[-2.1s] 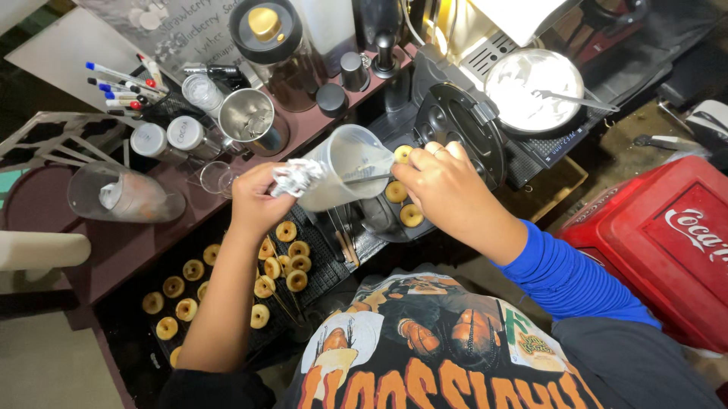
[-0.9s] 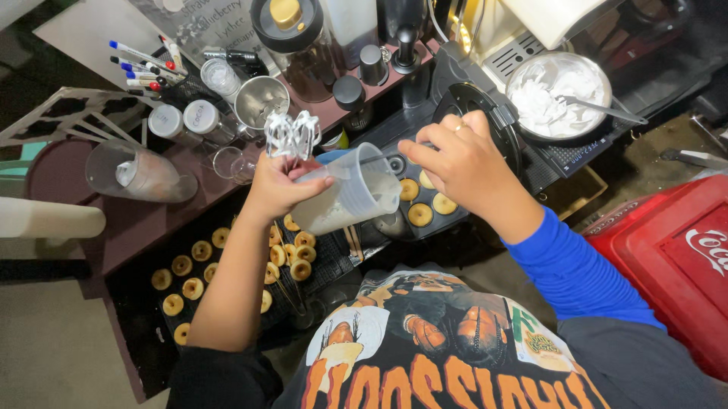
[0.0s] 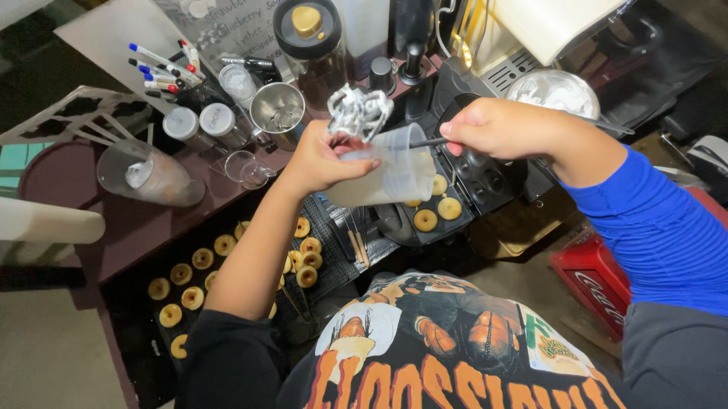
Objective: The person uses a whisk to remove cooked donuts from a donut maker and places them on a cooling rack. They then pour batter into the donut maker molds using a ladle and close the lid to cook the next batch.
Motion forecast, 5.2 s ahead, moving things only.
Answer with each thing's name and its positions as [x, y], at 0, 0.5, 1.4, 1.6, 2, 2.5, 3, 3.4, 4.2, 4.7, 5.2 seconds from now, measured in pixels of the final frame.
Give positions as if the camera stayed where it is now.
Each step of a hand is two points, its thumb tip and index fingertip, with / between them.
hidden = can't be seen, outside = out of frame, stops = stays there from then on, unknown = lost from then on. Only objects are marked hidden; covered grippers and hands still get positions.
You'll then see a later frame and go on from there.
clear plastic measuring jug: [382, 169] [383, 172] [374, 173] [373, 178] [380, 165] [376, 170] [371, 167] [368, 180] [371, 167] stops
pair of cream-coated metal beaters: [358, 115] [358, 108] [370, 116] [366, 118] [352, 105] [353, 105] [346, 103] [358, 112] [354, 91] [349, 92] [364, 100]
gray spatula: [423, 143] [426, 170] [436, 141] [419, 167] [419, 174] [419, 175] [425, 149] [418, 198] [414, 145] [411, 150] [411, 160]
left hand: [372, 168]/[368, 141] [373, 155]/[364, 138] [369, 162]/[366, 149] [370, 161]/[361, 150] [369, 156]/[362, 132] [365, 148]/[356, 130] [362, 152]/[353, 130] [367, 158]/[358, 145] [363, 150]/[344, 145] [361, 148]/[349, 143] [367, 150]/[346, 148]
right hand: [445, 134]/[462, 157] [449, 170]/[461, 180] [464, 130]/[468, 151] [462, 149]/[471, 168] [455, 166]/[464, 176] [441, 166]/[453, 185] [456, 142]/[462, 162] [444, 201]/[441, 197] [444, 155]/[427, 142] [441, 162]/[424, 148] [434, 172]/[425, 161]

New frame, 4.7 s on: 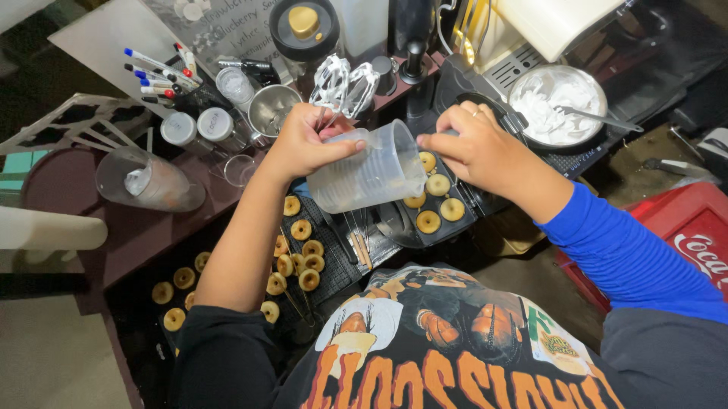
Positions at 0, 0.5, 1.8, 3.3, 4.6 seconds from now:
clear plastic measuring jug: [366, 169] [366, 168] [371, 158] [385, 157] [391, 156]
pair of cream-coated metal beaters: [344, 89] [359, 97] [399, 101] [435, 119] [452, 135]
gray spatula: [409, 148] [409, 158] [410, 168] [425, 178] [438, 186]
left hand: [357, 147]/[344, 141] [364, 149]/[342, 148] [384, 141]/[369, 135] [404, 147]/[393, 137] [414, 155]/[413, 138]
right hand: [440, 159]/[423, 145] [433, 169]/[424, 159] [423, 180]/[417, 172] [430, 182]/[427, 175] [454, 196]/[454, 190]

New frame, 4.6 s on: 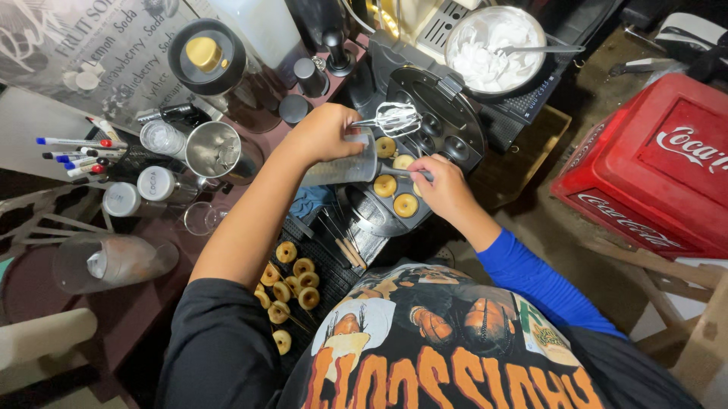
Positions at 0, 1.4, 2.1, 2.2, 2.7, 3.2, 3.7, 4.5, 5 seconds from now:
pair of cream-coated metal beaters: [390, 119] [399, 122] [395, 118] [394, 119] [400, 121] [398, 114] [386, 110] [383, 112] [379, 109]
gray spatula: [396, 172] [400, 175] [401, 178] [411, 181] [389, 176] [405, 171] [405, 169] [410, 174] [406, 166]
right hand: [414, 177]/[412, 171] [413, 179]/[410, 173] [417, 181]/[414, 176] [429, 183]/[427, 177] [390, 177]/[387, 174] [425, 175]/[424, 170] [423, 172]/[421, 168] [436, 180]/[434, 176] [436, 178]/[433, 173]

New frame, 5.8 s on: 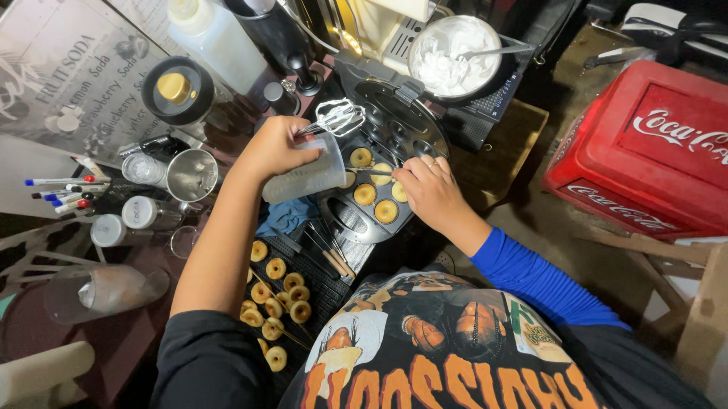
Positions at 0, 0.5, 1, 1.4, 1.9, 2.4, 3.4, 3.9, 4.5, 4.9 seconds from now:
pair of cream-coated metal beaters: [336, 118] [339, 119] [343, 125] [342, 127] [343, 128] [345, 130] [347, 134] [344, 133] [337, 128] [330, 123]
gray spatula: [374, 170] [374, 168] [358, 176] [357, 167] [364, 182] [355, 180] [373, 184] [371, 184] [374, 176] [374, 171]
right hand: [404, 184]/[395, 176] [393, 170]/[389, 166] [369, 180]/[365, 174] [371, 175]/[365, 166] [385, 187]/[381, 179] [364, 184]/[360, 177] [392, 190]/[388, 183] [394, 187]/[389, 180] [403, 186]/[391, 176] [408, 181]/[401, 172]

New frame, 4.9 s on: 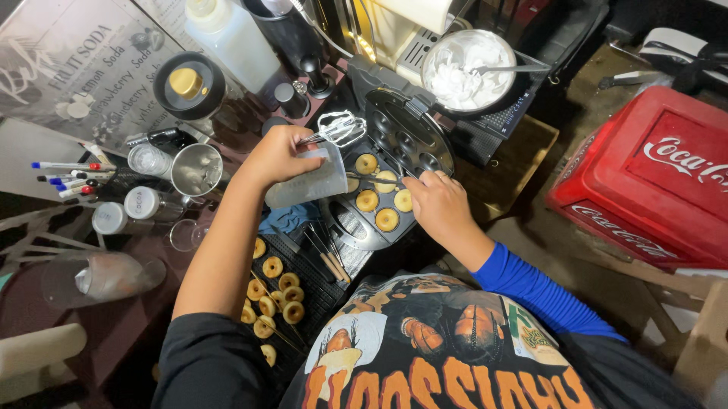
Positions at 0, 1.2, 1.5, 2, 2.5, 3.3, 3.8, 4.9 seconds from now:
clear plastic measuring jug: [311, 177] [314, 235] [338, 200] [358, 184] [351, 263] [344, 328] [288, 343] [77, 335]
pair of cream-coated metal beaters: [338, 130] [268, 225] [280, 220] [247, 235] [242, 277] outside outside [43, 348]
gray spatula: [378, 180] [375, 164] [363, 177] [42, 384] stops
left hand: [320, 163]/[311, 158] [299, 235]/[288, 239] [318, 219]/[300, 217] [319, 211]/[306, 220] [309, 301]/[291, 285] outside/[203, 399] outside [103, 372]/[118, 366]
right hand: [412, 192]/[405, 182] [419, 170]/[411, 162] [397, 180]/[381, 164] [389, 236]/[408, 157] [342, 319]/[361, 249] [344, 360]/[382, 309] [296, 387]/[310, 311] [249, 306]/[224, 275]

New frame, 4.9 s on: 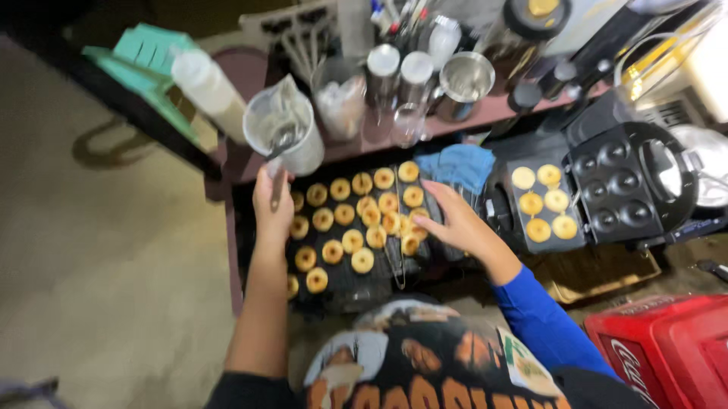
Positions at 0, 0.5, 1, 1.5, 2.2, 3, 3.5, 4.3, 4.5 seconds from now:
black donut maker lid: [631, 182] [631, 182] [631, 182] [631, 182] [631, 182] [631, 182] [622, 196] [530, 229] [523, 233]
left hand: [282, 171]/[287, 175] [288, 185]/[263, 174] [326, 257]/[313, 247] [396, 259]/[391, 256] [449, 231]/[438, 233] [450, 238]/[442, 237] [459, 238]/[447, 232] [473, 222]/[483, 238] [482, 223]/[499, 239]
right hand: [419, 220]/[424, 182] [445, 183]/[449, 165] [440, 179]/[440, 176] [437, 177]/[436, 173] [460, 243]/[463, 232] [460, 243]/[461, 240] [621, 230]/[634, 229] [506, 226]/[512, 222] [492, 237]/[502, 231]

